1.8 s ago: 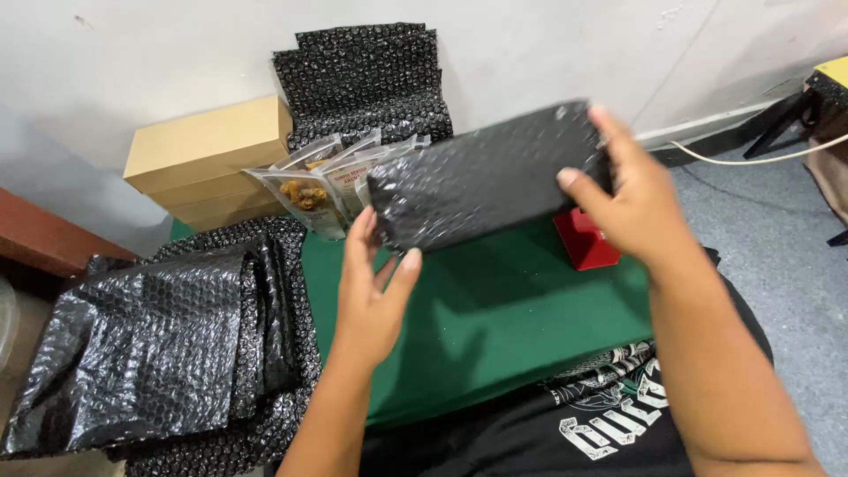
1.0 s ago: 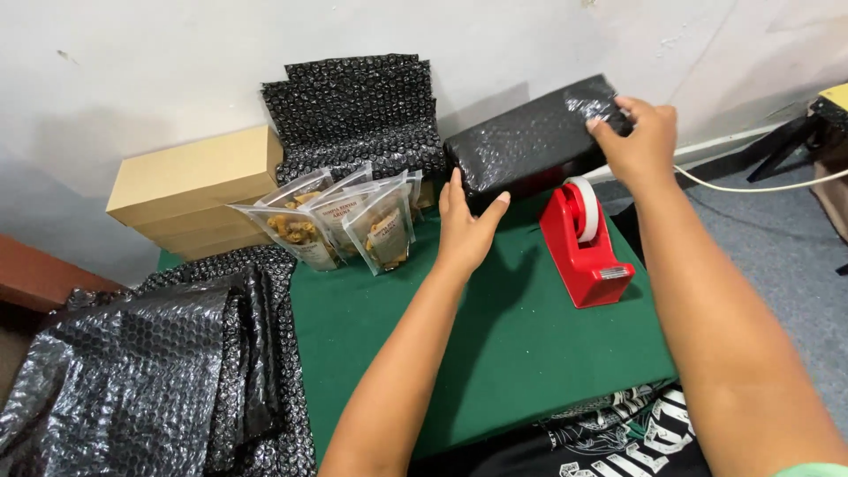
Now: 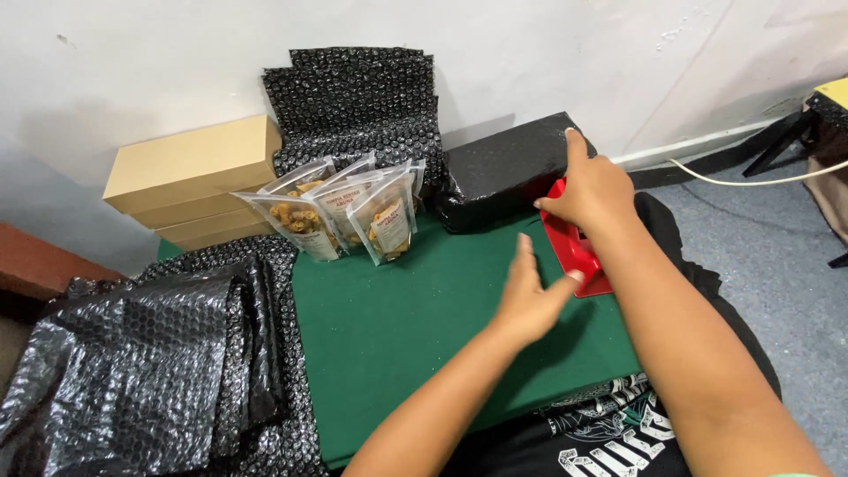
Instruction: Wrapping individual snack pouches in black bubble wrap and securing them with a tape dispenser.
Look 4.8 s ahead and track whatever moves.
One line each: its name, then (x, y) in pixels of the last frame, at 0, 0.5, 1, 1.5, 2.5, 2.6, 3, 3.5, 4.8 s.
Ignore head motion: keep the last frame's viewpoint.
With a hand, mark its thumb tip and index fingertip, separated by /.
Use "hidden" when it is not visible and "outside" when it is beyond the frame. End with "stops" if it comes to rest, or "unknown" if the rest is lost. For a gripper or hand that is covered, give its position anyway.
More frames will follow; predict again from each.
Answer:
black plastic-wrapped box: (510, 170) (510, 170) (510, 170) (510, 170) (510, 170) (519, 172) (544, 197) (537, 200) (546, 194)
red tape dispenser: (574, 242) (543, 266) (352, 339) (327, 342) (328, 331) stops
left hand: (579, 276)/(523, 236) (579, 358)/(530, 289) (379, 400)/(325, 352) (349, 406)/(310, 357) (489, 247)/(444, 209) (496, 242)/(450, 205) (486, 224)/(441, 202) (515, 228)/(486, 211) (550, 229)/(504, 202)
right hand: (541, 202)/(572, 138) (513, 228)/(527, 183) (306, 303)/(337, 290) (305, 296)/(312, 283) (576, 162)/(604, 139) (574, 161)/(593, 142) (648, 173)/(649, 182) (570, 195)/(571, 170) (544, 134)/(543, 109)

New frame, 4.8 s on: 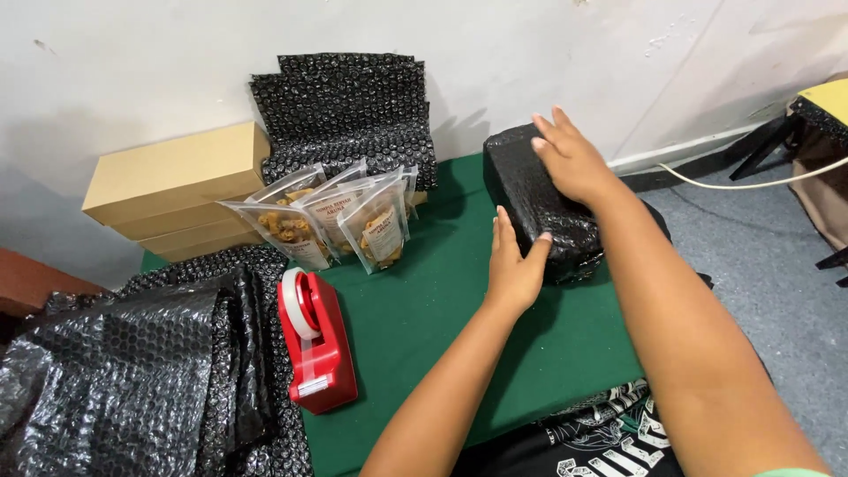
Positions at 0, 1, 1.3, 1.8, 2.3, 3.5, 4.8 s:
red tape dispenser: (315, 341) (315, 341) (315, 341) (315, 341) (315, 341) (288, 331) (275, 341)
left hand: (546, 237)/(499, 209) (574, 254)/(513, 213) unknown
right hand: (537, 141)/(536, 116) (564, 187)/(554, 167) (563, 187)/(554, 168) (562, 186)/(555, 168) (469, 251)/(455, 241) (335, 350)/(310, 329) (359, 307)/(342, 300)

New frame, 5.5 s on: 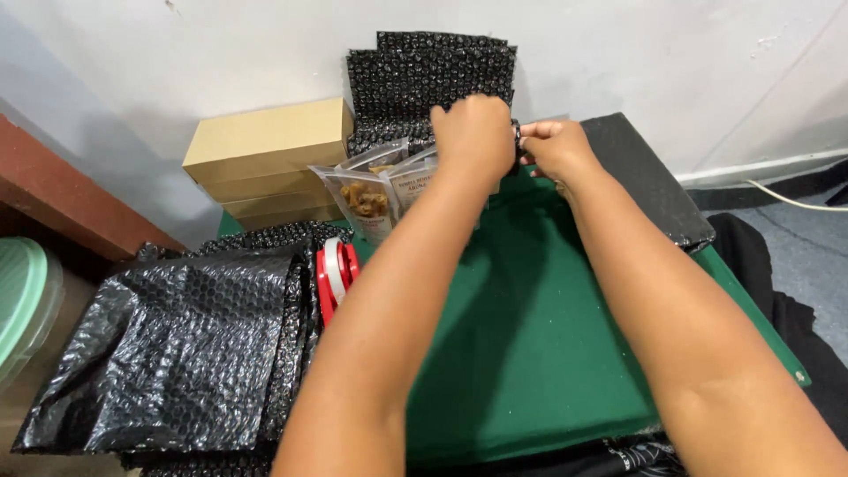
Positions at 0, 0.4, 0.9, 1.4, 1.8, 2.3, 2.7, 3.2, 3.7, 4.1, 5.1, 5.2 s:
black bubble wrap sheet: (427, 95) (434, 94) (450, 63) (458, 67) (521, 229) (512, 314) (531, 321) (519, 326) (509, 328) (511, 336) (522, 365) (522, 365)
clear snack pouch: (456, 211) (456, 211) (456, 211) (456, 211) (456, 211) (456, 211) (456, 211) (456, 211) (456, 211) (456, 211) (512, 193) (521, 191)
left hand: (497, 139)/(498, 131) (494, 134)/(483, 129) (411, 17)/(405, 43) (405, 106)/(405, 75) (472, 339)/(474, 321) (443, 361)/(415, 304) (499, 328)/(501, 290) (508, 356)/(476, 311) (494, 326)/(463, 284) (493, 328)/(463, 285) (506, 223)/(504, 220) (520, 230)/(521, 220)
right hand: (525, 140)/(511, 139) (499, 137)/(500, 131) (514, 125)/(500, 126) (590, 126)/(550, 112) (570, 233)/(583, 172) (566, 275)/(576, 216) (520, 304)/(507, 280) (510, 340)/(508, 293) (507, 328)/(506, 285) (504, 328)/(505, 282) (488, 262)/(516, 198) (507, 235)/(526, 187)

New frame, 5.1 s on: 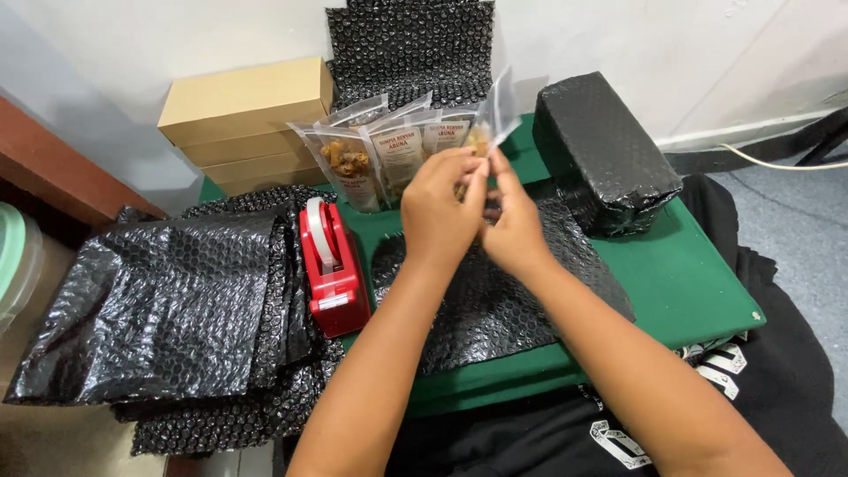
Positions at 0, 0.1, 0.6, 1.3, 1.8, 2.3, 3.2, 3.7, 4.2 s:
clear snack pouch: (488, 139) (495, 137) (518, 130) (485, 221) (487, 226) (491, 234) (465, 276) (472, 277) (484, 282)
left hand: (483, 170)/(481, 167) (496, 175)/(496, 165) (508, 254)/(509, 239) (459, 208)/(426, 148) (457, 219)/(453, 170) (468, 213)/(465, 204) (492, 286)/(460, 248) (506, 303)/(479, 256) (504, 304)/(483, 255)
right hand: (468, 212)/(494, 149) (485, 185)/(503, 137) (524, 156)/(536, 123) (506, 210)/(497, 191) (495, 226)/(504, 158) (503, 225)/(509, 201) (468, 243)/(466, 225) (491, 246)/(489, 226) (494, 246)/(489, 226)

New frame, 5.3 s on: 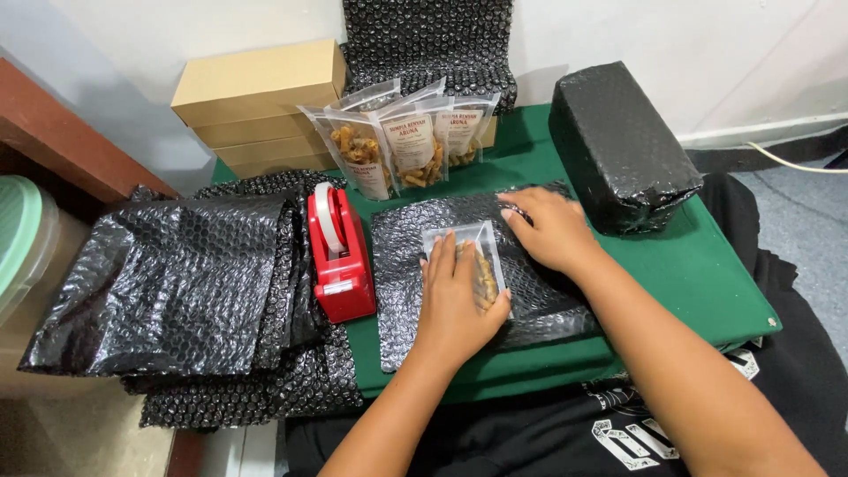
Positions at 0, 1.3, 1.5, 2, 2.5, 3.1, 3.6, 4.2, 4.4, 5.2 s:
clear snack pouch: (472, 268) (463, 273) (462, 276) (462, 273) (424, 275) (423, 274) (427, 271) (427, 276) (432, 280) (425, 271)
left hand: (505, 295)/(471, 246) (436, 256)/(396, 216) (442, 253)/(406, 211) (425, 223)/(422, 203) (371, 184)/(359, 176) (456, 295)/(424, 254) (446, 288)/(422, 256) (433, 285)/(424, 255) (439, 308)/(423, 256) (407, 315)/(392, 253)
right hand: (506, 214)/(500, 201) (487, 219)/(482, 202) (483, 216)/(475, 203) (475, 222)/(472, 210) (445, 231)/(440, 224) (469, 249)/(473, 223) (476, 269)/(478, 234) (447, 307)/(440, 272) (451, 329)/(446, 273) (448, 311)/(435, 264)

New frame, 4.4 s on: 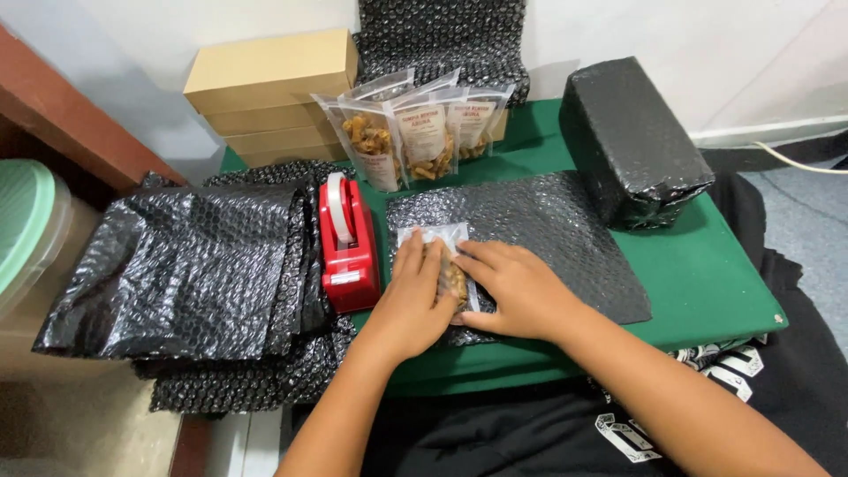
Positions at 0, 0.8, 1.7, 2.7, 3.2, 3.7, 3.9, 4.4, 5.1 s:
black bubble wrap sheet: (514, 254) (514, 254) (517, 254) (514, 246) (512, 242) (507, 244) (507, 244) (509, 241) (498, 234)
clear snack pouch: (444, 269) (436, 260) (441, 260) (463, 273) hidden hidden hidden hidden hidden
left hand: (451, 296)/(434, 245) (419, 303)/(405, 242) (421, 265)/(385, 221) (444, 241)/(431, 204) (467, 232)/(448, 187) (496, 231)/(490, 200) (497, 233)/(487, 205) (500, 230)/(480, 206) (516, 253)/(495, 220)
right hand: (462, 318)/(457, 262) (458, 300)/(446, 254) (452, 284)/(451, 258) (459, 257)/(458, 229) (477, 240)/(461, 230) (503, 250)/(490, 255) (517, 242)/(506, 237) (512, 228)/(506, 227) (535, 220)/(568, 211)

